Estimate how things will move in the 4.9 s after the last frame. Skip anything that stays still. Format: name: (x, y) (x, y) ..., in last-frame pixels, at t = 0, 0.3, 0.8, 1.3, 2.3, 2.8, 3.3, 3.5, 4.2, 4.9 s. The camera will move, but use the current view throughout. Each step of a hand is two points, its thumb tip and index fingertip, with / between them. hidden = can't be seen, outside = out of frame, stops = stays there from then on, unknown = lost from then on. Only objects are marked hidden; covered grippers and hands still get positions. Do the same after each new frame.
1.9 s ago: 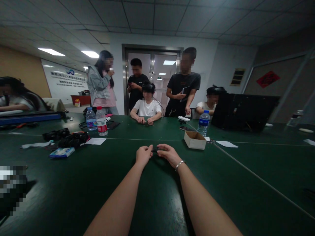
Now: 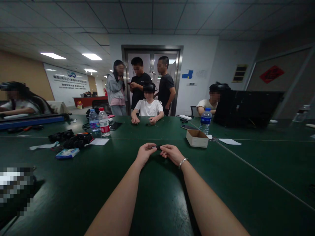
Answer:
left hand: (158, 149)/(156, 145) (157, 148)/(156, 145) (157, 147)/(155, 145) (158, 147)/(156, 149) (159, 149)/(156, 144) (157, 146)/(156, 144) (155, 145)/(154, 141) (155, 144)/(152, 140) (156, 146)/(154, 142) (154, 145)/(154, 144)

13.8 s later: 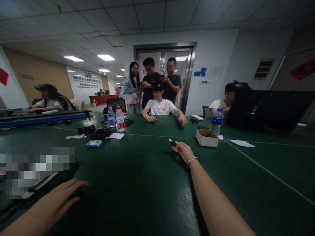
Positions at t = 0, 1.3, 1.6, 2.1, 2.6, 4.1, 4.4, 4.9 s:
small black USB flash drive: (173, 142) (169, 146) stops
left hand: (80, 193)/(90, 182) (165, 144)/(165, 144) (167, 147)/(166, 144) (167, 145)/(166, 143) (168, 147)/(166, 143) (168, 146)/(167, 142) (167, 144)/(166, 147) (165, 142)/(165, 141)
right hand: (175, 142)/(175, 144) (171, 145)/(172, 145) (171, 143)/(172, 148) (172, 143)/(173, 148) (173, 143)/(173, 148) (172, 145)/(172, 145) (170, 148)/(171, 146) (170, 152)/(170, 146)

